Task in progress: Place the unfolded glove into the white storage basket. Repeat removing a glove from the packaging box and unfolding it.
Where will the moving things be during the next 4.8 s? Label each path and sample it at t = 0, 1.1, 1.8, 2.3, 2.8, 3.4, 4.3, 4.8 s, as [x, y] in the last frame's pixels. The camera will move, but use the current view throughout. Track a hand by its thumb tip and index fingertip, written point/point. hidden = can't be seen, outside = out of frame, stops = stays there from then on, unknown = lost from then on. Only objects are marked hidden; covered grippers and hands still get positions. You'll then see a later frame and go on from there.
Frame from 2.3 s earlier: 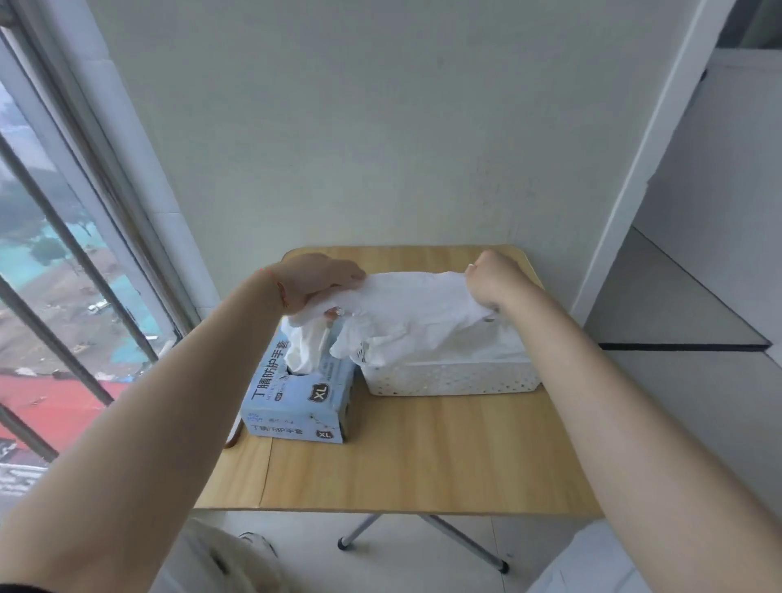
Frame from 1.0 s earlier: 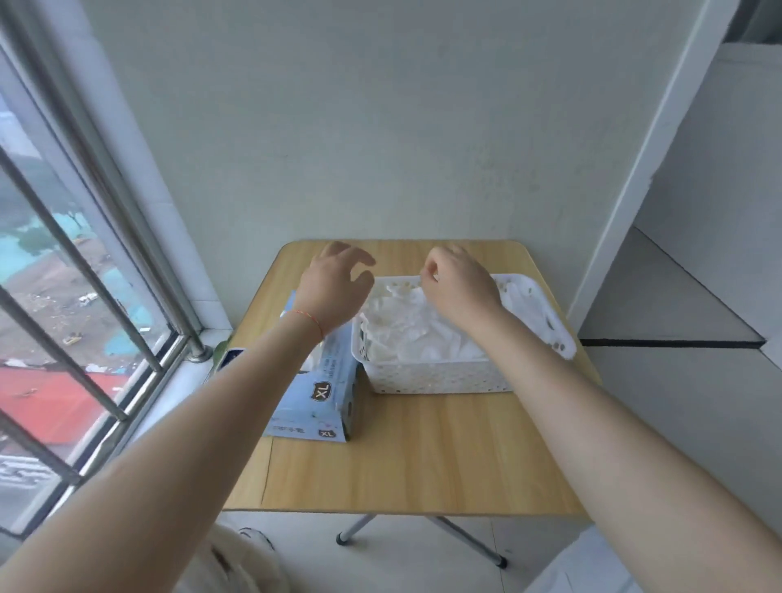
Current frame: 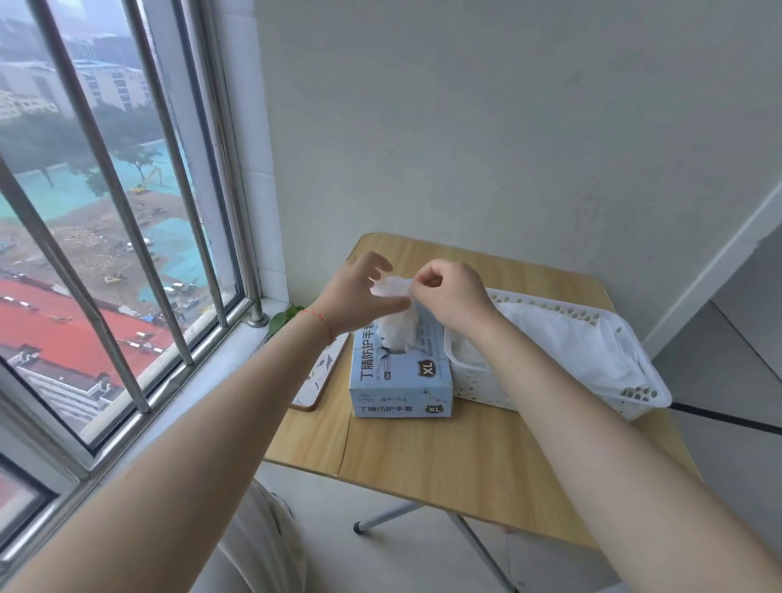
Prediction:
white disposable glove: [396, 312] [433, 245] [433, 303] [469, 329] [468, 313] [552, 331] [570, 345] [555, 340]
left hand: [407, 302]/[392, 271] [405, 216]/[401, 232] [407, 245]/[424, 248] [452, 305]/[455, 307] [430, 282]/[433, 288] [517, 294]/[510, 287] [551, 338]/[536, 305] [390, 272]/[384, 275]
right hand: [415, 281]/[414, 286] [483, 229]/[484, 239] [461, 255]/[459, 247] [495, 225]/[523, 237] [535, 259]/[545, 260] [609, 314]/[614, 322] [598, 302]/[600, 299] [410, 298]/[421, 304]

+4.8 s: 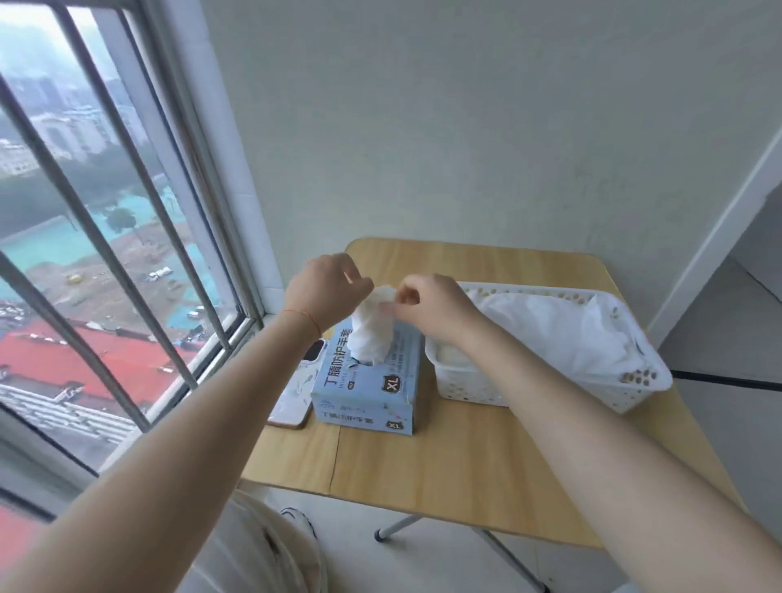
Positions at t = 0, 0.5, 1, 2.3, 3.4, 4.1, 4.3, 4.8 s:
white disposable glove: [371, 325] [368, 318] [377, 305] [343, 257] [384, 289] [387, 346] [398, 346] [409, 325]
left hand: [364, 279]/[359, 284] [352, 276]/[360, 281] [377, 360]/[353, 267] [298, 214]/[300, 223] [380, 248]/[372, 270] [401, 246]/[409, 268] [405, 306]/[397, 303] [380, 300]/[388, 308]
right hand: [385, 305]/[399, 309] [381, 293]/[380, 297] [387, 257]/[384, 267] [370, 320]/[396, 286] [384, 244]/[384, 246] [398, 271]/[395, 278] [411, 267]/[416, 274] [448, 228]/[446, 242]

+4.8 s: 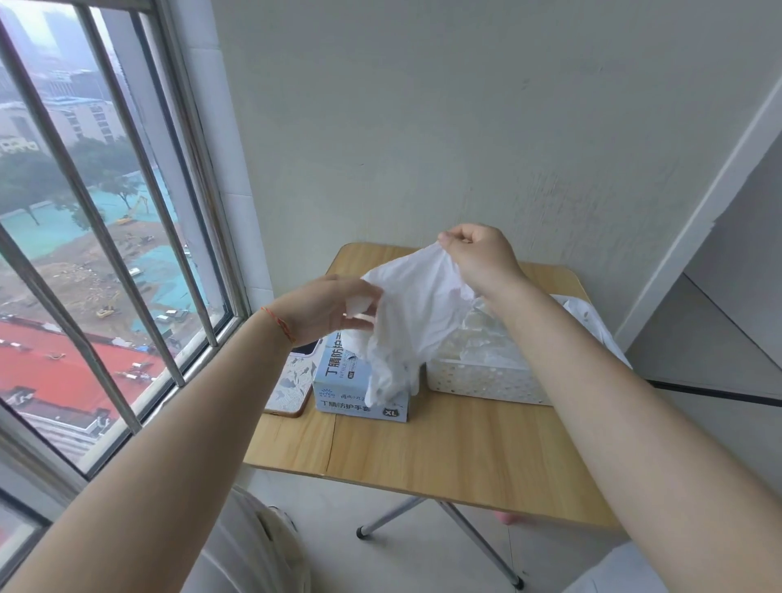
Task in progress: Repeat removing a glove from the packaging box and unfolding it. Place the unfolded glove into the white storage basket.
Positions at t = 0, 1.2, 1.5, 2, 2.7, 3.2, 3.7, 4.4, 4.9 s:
white disposable glove: [409, 315] [544, 325] [550, 330] [551, 332] [538, 333] [510, 333] stops
white disposable glove: [355, 322] [355, 322] [355, 322] [355, 322] [355, 322] [356, 328] [357, 334] [379, 282] [378, 288]
left hand: [381, 295]/[386, 303] [469, 291]/[472, 287] [495, 323]/[485, 313] [511, 304]/[512, 289] [485, 348]/[478, 321] [465, 307]/[468, 290] [342, 291]/[352, 300] [359, 263]/[361, 251] [362, 240]/[354, 247]
right hand: [443, 233]/[440, 245] [590, 305]/[588, 316] [590, 308]/[582, 308] [597, 324]/[585, 310] [498, 328]/[513, 305] [488, 303]/[509, 292] [356, 328]/[371, 322] [401, 229]/[397, 236] [404, 252]/[401, 253]

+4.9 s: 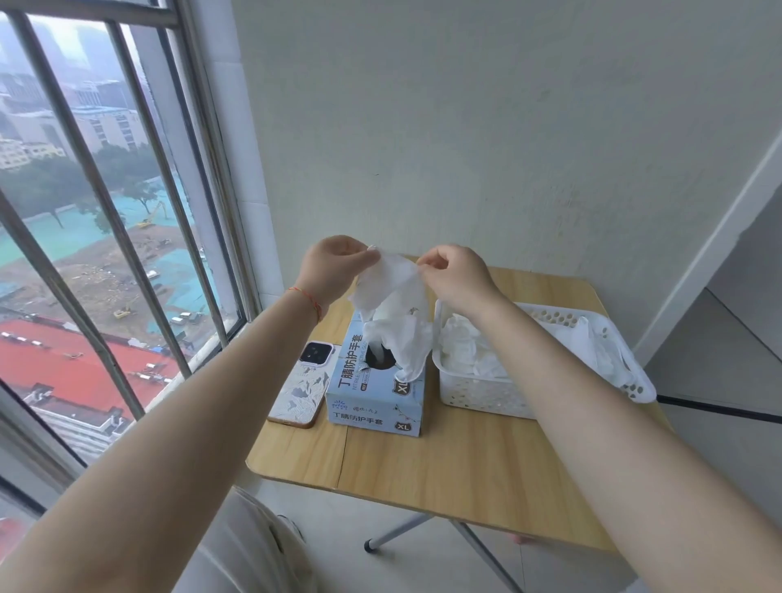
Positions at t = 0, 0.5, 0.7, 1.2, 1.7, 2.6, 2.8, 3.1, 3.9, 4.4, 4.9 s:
white disposable glove: [393, 300] [419, 259] [418, 254] [416, 333] [458, 327] [530, 341] [531, 341] [556, 350] [522, 352] stops
white disposable glove: hidden [395, 342] [394, 357] [394, 357] [394, 357] [394, 357] [394, 357] [394, 357] [394, 357] [388, 344] [385, 310]
left hand: [378, 252]/[370, 259] [409, 243]/[395, 258] [392, 212]/[397, 221] [429, 283]/[427, 275] [428, 311]/[419, 314] [490, 320]/[498, 307] [480, 303]/[498, 293] [544, 353]/[540, 328] [533, 311]/[517, 281] [386, 291]/[389, 288] [356, 296]/[347, 315]
right hand: [420, 264]/[417, 265] [426, 204]/[443, 216] [430, 217]/[442, 213] [442, 269]/[441, 283] [494, 240]/[509, 247] [583, 307]/[584, 320] [582, 315]/[583, 324] [587, 325]/[592, 317] [566, 311]/[563, 292] [392, 321]/[396, 316] [411, 300]/[414, 294]

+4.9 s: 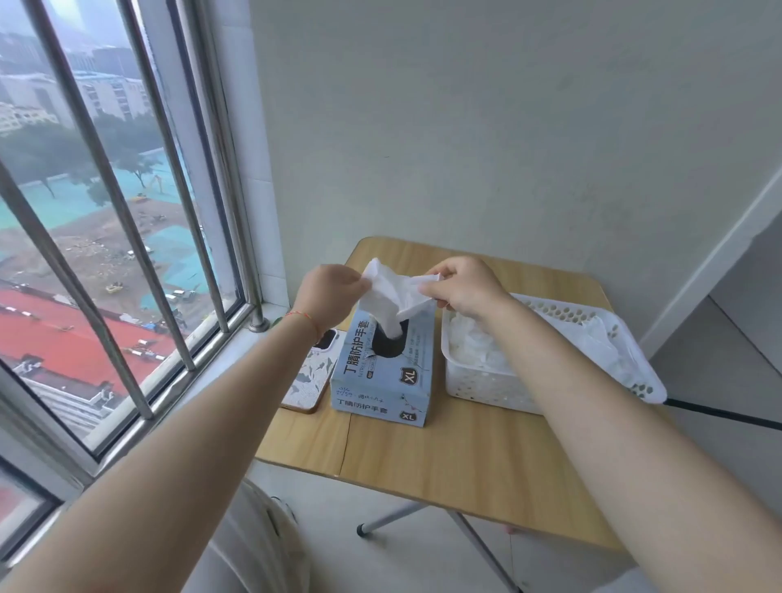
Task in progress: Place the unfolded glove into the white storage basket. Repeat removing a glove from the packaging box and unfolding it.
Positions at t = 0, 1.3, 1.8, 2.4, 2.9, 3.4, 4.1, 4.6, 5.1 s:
white disposable glove: [393, 297] [444, 311] [420, 306] [447, 315] [534, 332] [559, 351] [541, 348] [538, 349] [545, 344]
left hand: [364, 281]/[355, 300] [422, 300]/[429, 294] [399, 298]/[409, 296] [441, 251]/[434, 275] [517, 277]/[509, 255] [551, 371]/[539, 322] [523, 374]/[530, 318] [551, 338]/[527, 327] [409, 330]/[408, 342]
right hand: [422, 288]/[425, 282] [461, 209]/[461, 218] [437, 208]/[434, 214] [521, 266]/[528, 271] [612, 315]/[606, 324] [615, 338]/[605, 310] [529, 367]/[541, 327] [532, 355]/[544, 332] [511, 380]/[510, 377]

